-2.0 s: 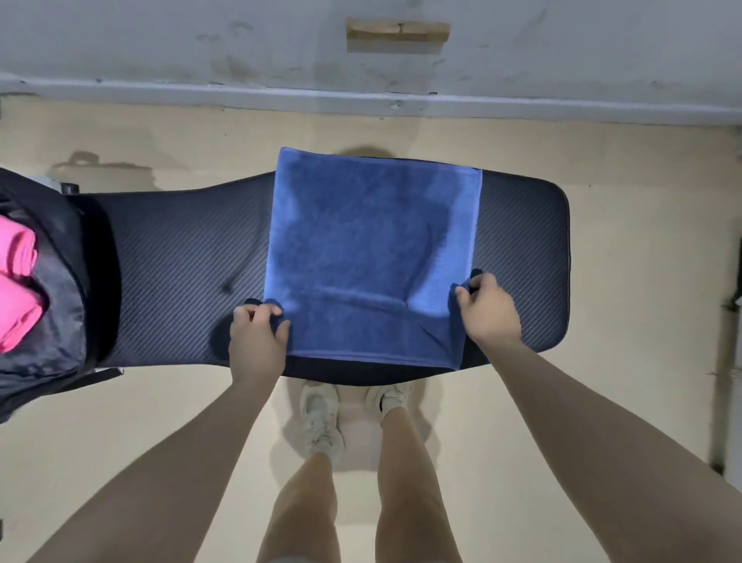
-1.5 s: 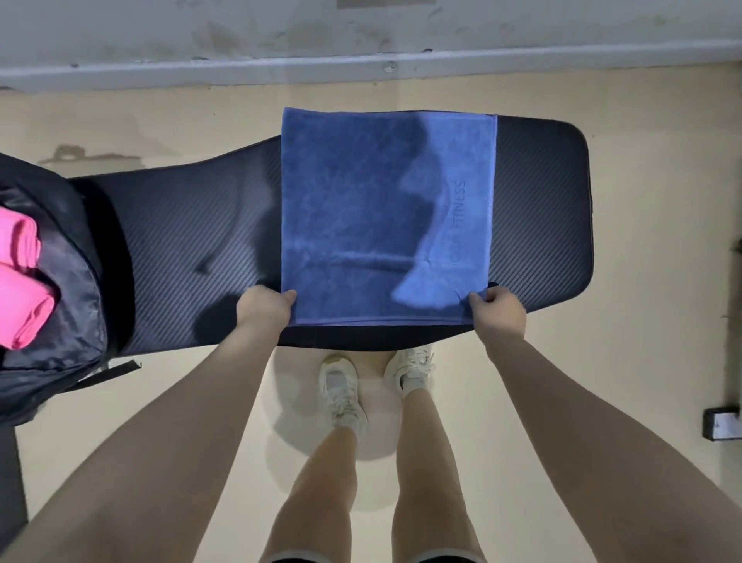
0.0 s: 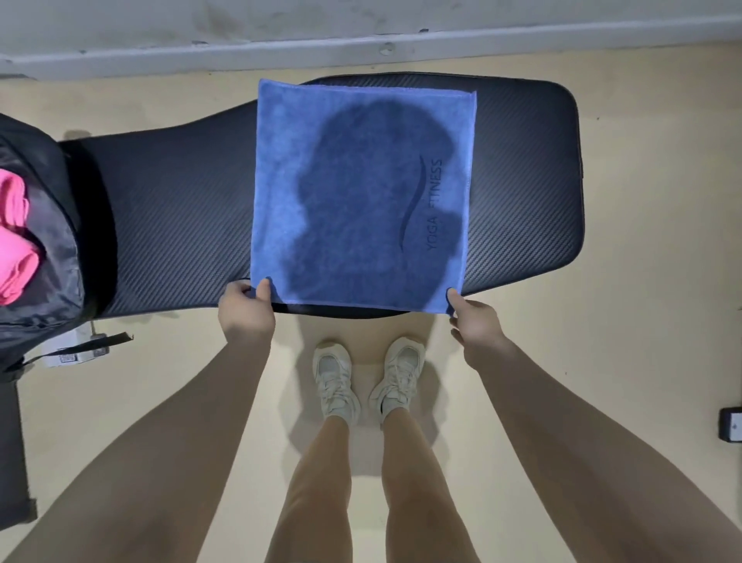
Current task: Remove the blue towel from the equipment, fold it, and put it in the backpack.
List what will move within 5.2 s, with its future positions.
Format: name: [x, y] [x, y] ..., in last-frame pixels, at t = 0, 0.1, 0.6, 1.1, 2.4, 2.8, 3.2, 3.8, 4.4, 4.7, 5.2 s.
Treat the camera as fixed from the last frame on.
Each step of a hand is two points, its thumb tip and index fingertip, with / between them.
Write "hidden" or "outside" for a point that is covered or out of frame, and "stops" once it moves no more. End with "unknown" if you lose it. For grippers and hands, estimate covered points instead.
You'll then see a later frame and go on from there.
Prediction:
blue towel: [362, 197] [362, 198] [352, 211] [354, 178] [356, 178] [353, 174] [355, 177] [322, 163] [325, 180] stops
left hand: [260, 277]/[253, 284] [254, 280]/[258, 287] [224, 291]/[225, 300] [230, 222]/[238, 195] [371, 202]/[355, 148] [324, 192]/[292, 153] [394, 201]/[404, 139] [337, 158]/[332, 138] [338, 174]/[332, 155] [334, 171]/[334, 154] [257, 180]/[230, 170]
right hand: [447, 291]/[445, 309] [446, 289]/[438, 301] [458, 307]/[472, 306] [497, 228]/[488, 204] [445, 167]/[480, 159] [447, 169]/[469, 177] [433, 178]/[441, 177] [333, 171]/[337, 136] [346, 134]/[365, 96] [354, 211]/[362, 173] [345, 206]/[348, 150]

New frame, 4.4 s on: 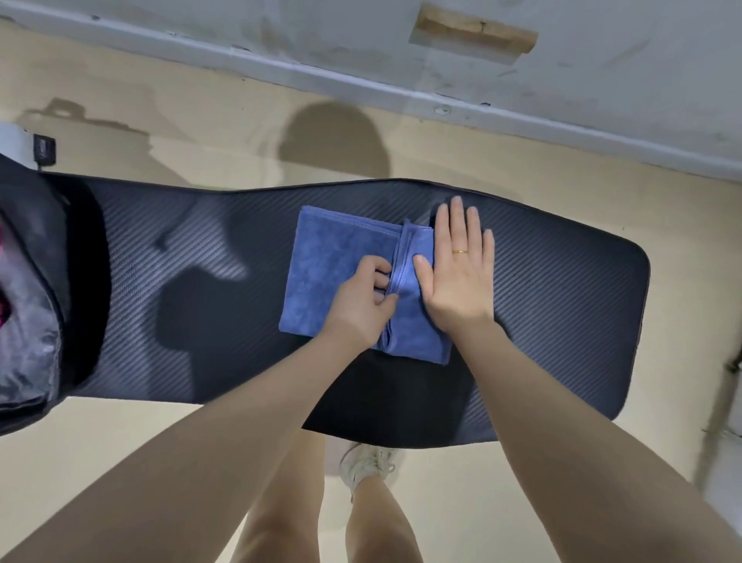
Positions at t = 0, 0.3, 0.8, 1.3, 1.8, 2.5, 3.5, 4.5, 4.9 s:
blue towel: [373, 284] [375, 284] [380, 288] [425, 294] [420, 296] [419, 308] [385, 467] outside outside
black backpack: [32, 296] [32, 296] [32, 296] [32, 296] [32, 296] [32, 296] [32, 296] [32, 296] outside
left hand: [394, 292]/[390, 266] [393, 293]/[395, 270] [303, 286]/[270, 260] [438, 327]/[442, 287] [401, 426]/[414, 367] [384, 386]/[402, 359] [372, 454]/[378, 422] outside outside
right hand: [415, 254]/[441, 210] [403, 338]/[418, 292] [396, 333]/[413, 274] [453, 325]/[439, 282] [393, 340]/[377, 288] [447, 283]/[459, 232] [432, 456]/[423, 400] outside outside

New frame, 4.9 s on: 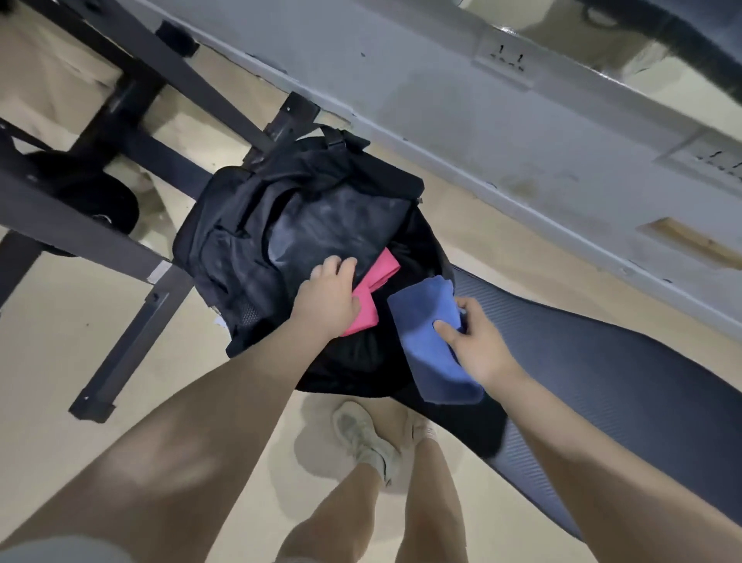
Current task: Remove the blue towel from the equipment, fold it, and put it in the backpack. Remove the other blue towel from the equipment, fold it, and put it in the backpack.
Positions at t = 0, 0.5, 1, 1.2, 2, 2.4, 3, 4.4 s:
blue towel: [434, 341] [409, 313] [370, 287] [377, 296] [386, 288] [388, 275] [383, 309] [383, 309]
left hand: [354, 294]/[350, 255] [352, 278]/[343, 235] [327, 254]/[321, 233] [334, 258]/[328, 233] [341, 267]/[336, 241] [344, 281]/[336, 253] [245, 296]/[252, 270] unknown
right hand: [436, 319]/[443, 304] [414, 291]/[418, 277] [367, 262]/[382, 234] [388, 286]/[374, 257] [369, 336]/[380, 292] [364, 298]/[370, 258] [317, 277]/[305, 245] unknown

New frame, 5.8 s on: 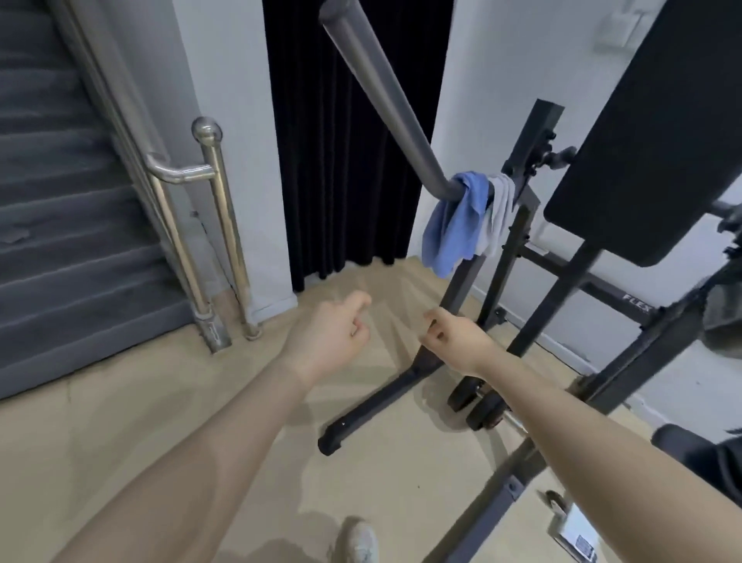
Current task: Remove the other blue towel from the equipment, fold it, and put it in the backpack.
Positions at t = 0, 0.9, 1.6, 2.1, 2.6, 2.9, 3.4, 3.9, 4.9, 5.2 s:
blue towel: [456, 223] [460, 219] [511, 219] [441, 352] outside outside outside outside outside outside
left hand: [364, 316]/[372, 295] [445, 190]/[449, 183] [490, 169]/[492, 163] [438, 315]/[453, 289] [487, 504]/[495, 514] outside outside outside outside outside
right hand: [420, 334]/[424, 316] [469, 176]/[478, 174] [511, 183]/[505, 190] [457, 300]/[452, 314] [529, 518]/[512, 535] outside outside outside outside outside

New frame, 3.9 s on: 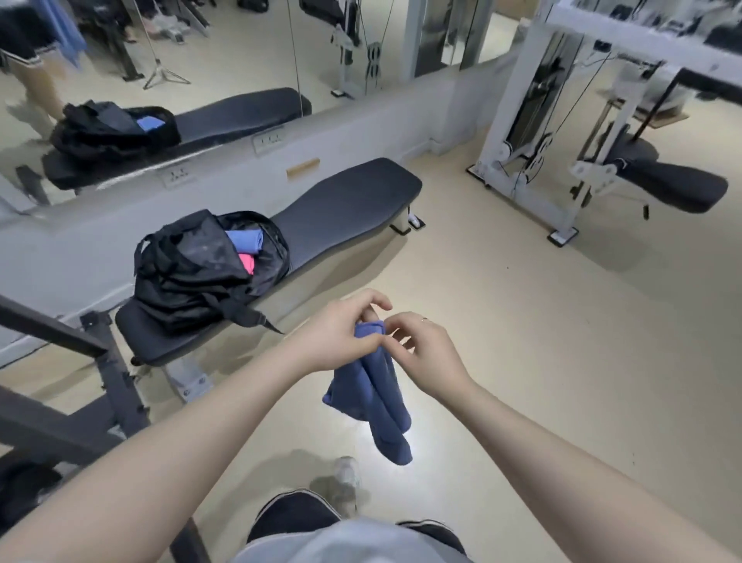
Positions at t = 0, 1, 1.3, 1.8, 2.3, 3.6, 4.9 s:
blue towel: [371, 387] [389, 136] [369, 150] [324, 181] [320, 185] [340, 171] [339, 188]
left hand: [379, 332]/[392, 310] [363, 166]/[360, 165] [341, 180]/[336, 180] [286, 190]/[283, 194] [309, 197]/[308, 198] [370, 189]/[368, 195] [306, 240]/[297, 249]
right hand: [380, 337]/[378, 334] [405, 132]/[404, 135] [383, 153]/[388, 152] [325, 170]/[328, 175] [350, 189]/[344, 189] [368, 155]/[371, 150] [308, 206]/[308, 214]

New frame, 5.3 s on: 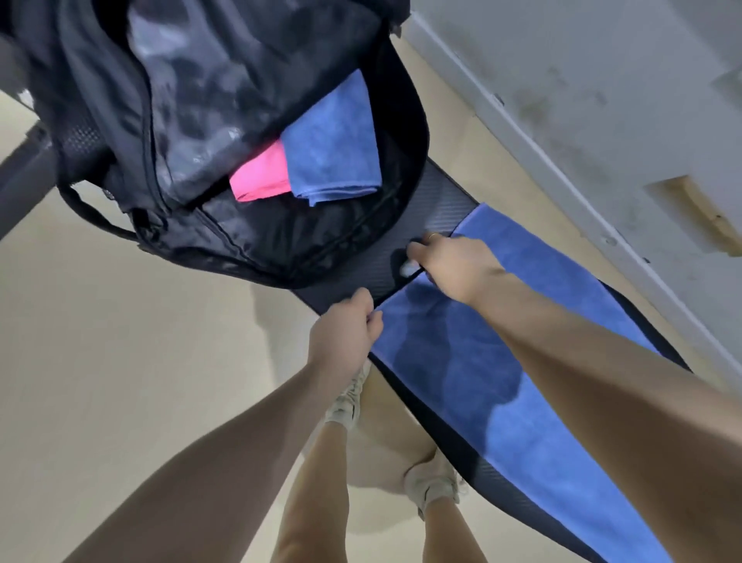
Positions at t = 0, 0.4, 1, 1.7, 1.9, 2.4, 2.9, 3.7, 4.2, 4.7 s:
blue towel: [510, 389] [494, 370] [529, 379] [532, 367] [542, 374] [550, 385] [534, 384] [516, 371] [549, 385] [527, 371]
left hand: [371, 307]/[361, 315] [323, 297]/[310, 305] [369, 317]/[369, 295] outside [589, 554]/[576, 539] outside [449, 345]/[439, 333] [368, 301]/[369, 301] [420, 283]/[399, 289] [371, 239]/[364, 241]
right hand: [443, 261]/[421, 246] [495, 189]/[482, 180] [567, 278]/[558, 219] [704, 496]/[689, 480] [712, 494]/[686, 472] [708, 509]/[690, 480] [577, 367]/[556, 358] [443, 232]/[422, 211] [554, 279]/[523, 263] [572, 171]/[566, 174]

